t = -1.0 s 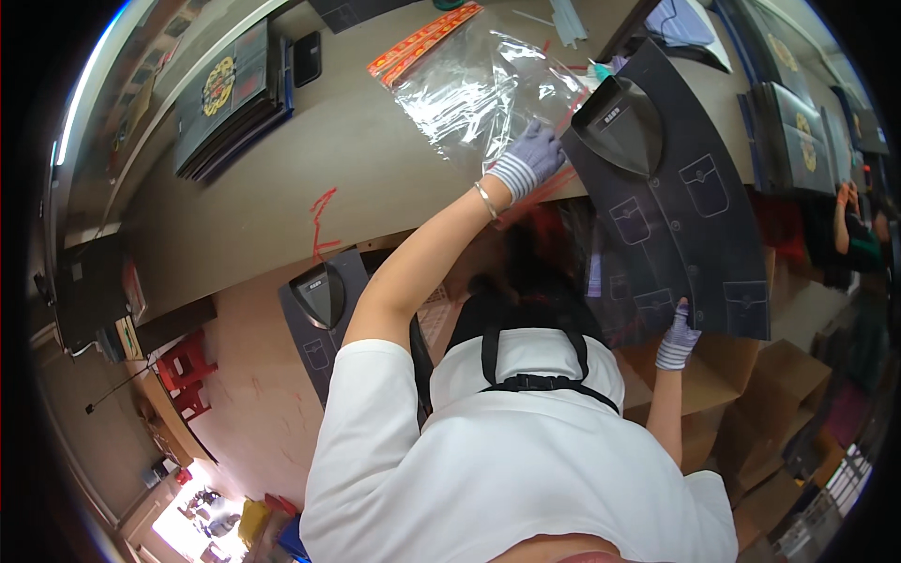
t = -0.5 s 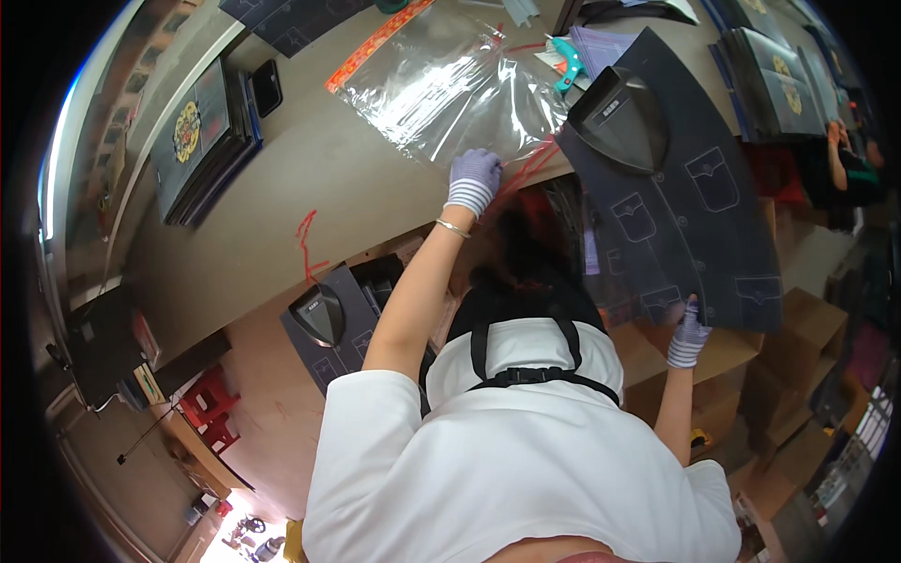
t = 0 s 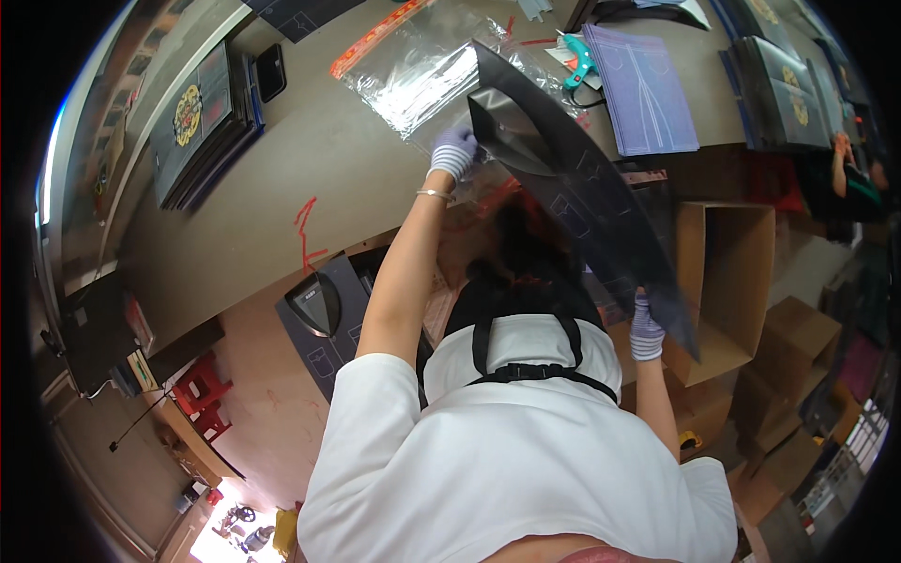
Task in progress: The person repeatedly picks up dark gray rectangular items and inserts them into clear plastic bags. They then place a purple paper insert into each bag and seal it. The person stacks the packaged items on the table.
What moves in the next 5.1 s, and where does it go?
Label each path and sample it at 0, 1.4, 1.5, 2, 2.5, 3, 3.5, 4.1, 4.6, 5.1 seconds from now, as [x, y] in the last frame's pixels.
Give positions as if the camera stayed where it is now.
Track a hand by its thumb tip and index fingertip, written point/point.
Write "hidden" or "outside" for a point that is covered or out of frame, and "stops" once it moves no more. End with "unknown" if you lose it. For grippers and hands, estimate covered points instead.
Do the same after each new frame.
dark gray paper shirt: [588, 197] [587, 233] [586, 232] [583, 232] [583, 232] [594, 219] [593, 196] [578, 200] [569, 203] [527, 190]
clear plastic bag with orange header: [436, 87] [455, 102] [454, 100] [457, 102] [457, 99] [462, 89] [449, 95] [437, 103] [430, 108] [447, 93]
left hand: [474, 132]/[471, 133] [453, 197]/[439, 188] [460, 191]/[446, 180] [459, 205]/[461, 207] [444, 225]/[434, 210] [492, 176]/[473, 157] [440, 193]/[437, 191] [423, 198]/[420, 200] [441, 220]/[436, 218] [421, 179]/[430, 179]
right hand: [642, 291]/[649, 283] [647, 292]/[644, 284] [646, 292]/[643, 284] [643, 291]/[641, 285] [644, 291]/[641, 282] [650, 283]/[650, 271] [649, 272]/[647, 267] [638, 284]/[635, 276] [620, 289]/[617, 283] [558, 265]/[552, 274]

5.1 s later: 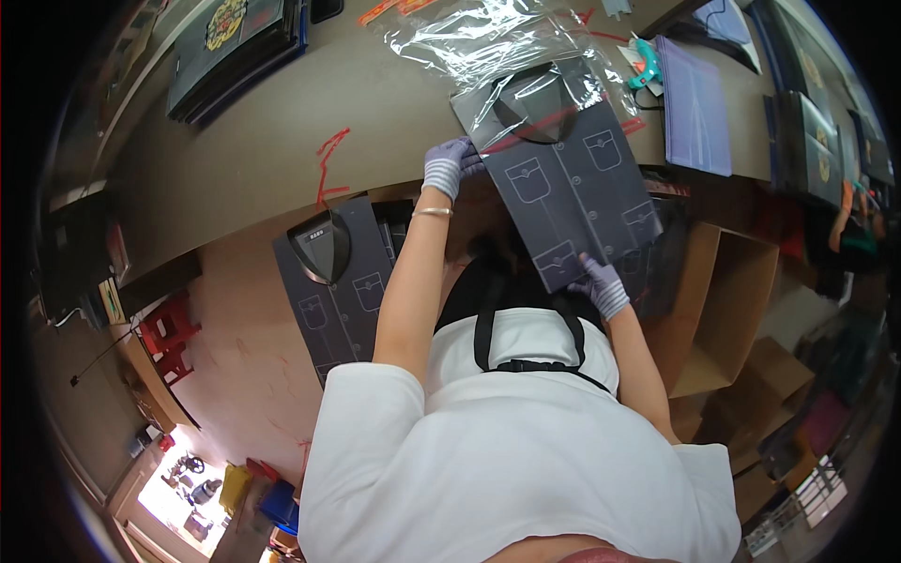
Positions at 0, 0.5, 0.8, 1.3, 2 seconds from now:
left hand: [466, 135]/[473, 138] [471, 133]/[471, 138] [473, 136]/[472, 142] [469, 138]/[467, 141] [447, 189]/[448, 191]
right hand: [584, 251]/[576, 259] [526, 169]/[512, 145] [501, 134]/[499, 121] [635, 250]/[646, 245] [593, 121]/[593, 120]

